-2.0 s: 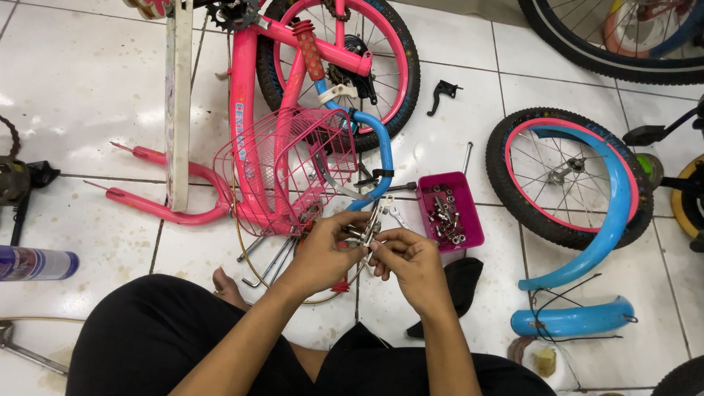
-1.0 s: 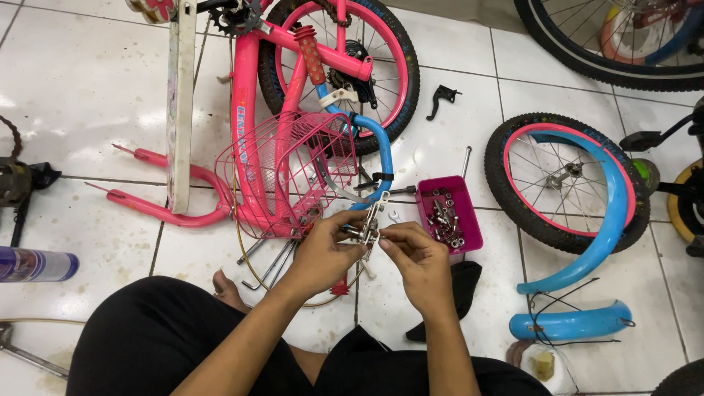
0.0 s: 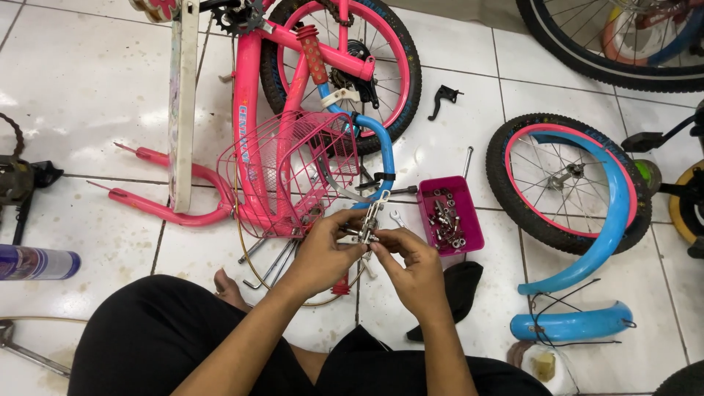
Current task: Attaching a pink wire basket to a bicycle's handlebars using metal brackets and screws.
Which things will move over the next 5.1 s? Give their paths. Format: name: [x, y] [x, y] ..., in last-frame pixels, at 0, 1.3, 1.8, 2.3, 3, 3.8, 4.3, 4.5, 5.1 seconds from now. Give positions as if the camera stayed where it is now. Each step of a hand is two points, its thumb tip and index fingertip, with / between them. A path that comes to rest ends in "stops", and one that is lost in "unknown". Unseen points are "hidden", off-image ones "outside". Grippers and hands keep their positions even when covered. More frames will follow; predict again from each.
white metal brake caliper: [368, 227] [370, 227] [370, 227] [370, 228] [370, 229] [371, 230] [373, 237] [381, 248] [395, 239]
left hand: [365, 250]/[370, 212] [365, 250]/[365, 210] [365, 252]/[367, 211] [365, 253]/[369, 212] [364, 253]/[370, 213] [363, 251]/[369, 212] [367, 255]/[378, 218] [355, 253]/[391, 223] [364, 223]/[358, 207]
right hand: [372, 245]/[373, 235] [378, 240]/[376, 242] [373, 243]/[375, 241] [382, 240]/[376, 242] [376, 247]/[375, 241] [375, 245]/[372, 242] [387, 242]/[380, 238] [405, 231]/[390, 225] [417, 233]/[410, 226]

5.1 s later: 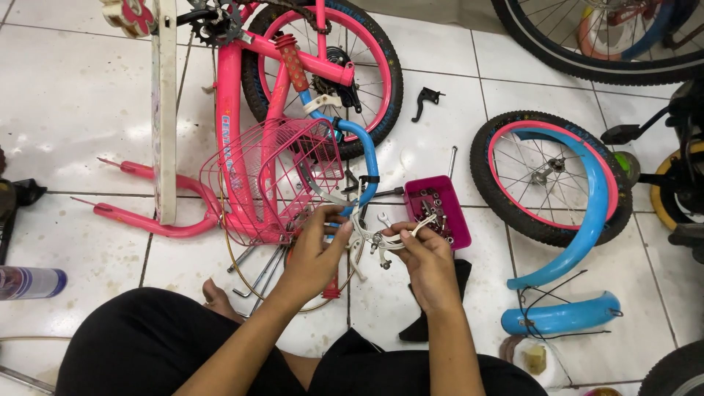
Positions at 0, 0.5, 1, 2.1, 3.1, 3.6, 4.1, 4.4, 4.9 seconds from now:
white metal brake caliper: [382, 240] [395, 248] [361, 262] [347, 254] [338, 260] [339, 255] [340, 258] [347, 248] [370, 236]
left hand: [349, 226]/[344, 210] [374, 244]/[369, 223] [342, 226]/[366, 211] [343, 256]/[369, 212] [342, 236]/[349, 226] [332, 232]/[354, 203] [336, 229]/[350, 224] [337, 245]/[352, 193] [353, 230]/[352, 202]
right hand: [403, 233]/[396, 226] [419, 232]/[410, 229] [375, 240]/[358, 250] [366, 250]/[363, 225] [351, 287]/[348, 236] [344, 285]/[347, 235] [329, 287]/[337, 252] [350, 268]/[342, 257] [368, 247]/[359, 271]

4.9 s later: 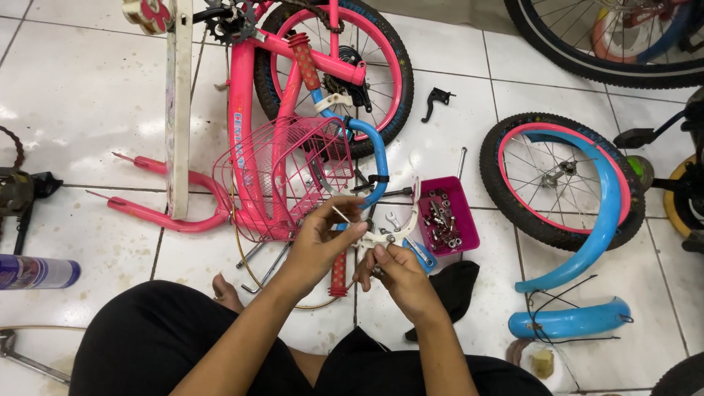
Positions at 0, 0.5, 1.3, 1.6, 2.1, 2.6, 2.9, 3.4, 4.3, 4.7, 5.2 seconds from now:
white metal brake caliper: [382, 234] [354, 249] [353, 251] [353, 254] [355, 243] [385, 239] [377, 234] [377, 256] stops
left hand: [365, 228]/[364, 200] [347, 234]/[365, 196] [351, 235]/[346, 200] [353, 241]/[349, 200] [385, 253]/[325, 183] [374, 236]/[375, 219] [376, 238]/[373, 224] [367, 243]/[373, 239] [363, 244]/[365, 246] stops
right hand: [379, 245]/[369, 269] [351, 270]/[355, 298] [347, 290]/[350, 280] [347, 299]/[344, 278] [353, 271]/[350, 244] [398, 240]/[388, 219] [380, 246]/[388, 211] [390, 250]/[379, 236] [378, 244]/[373, 242] stops

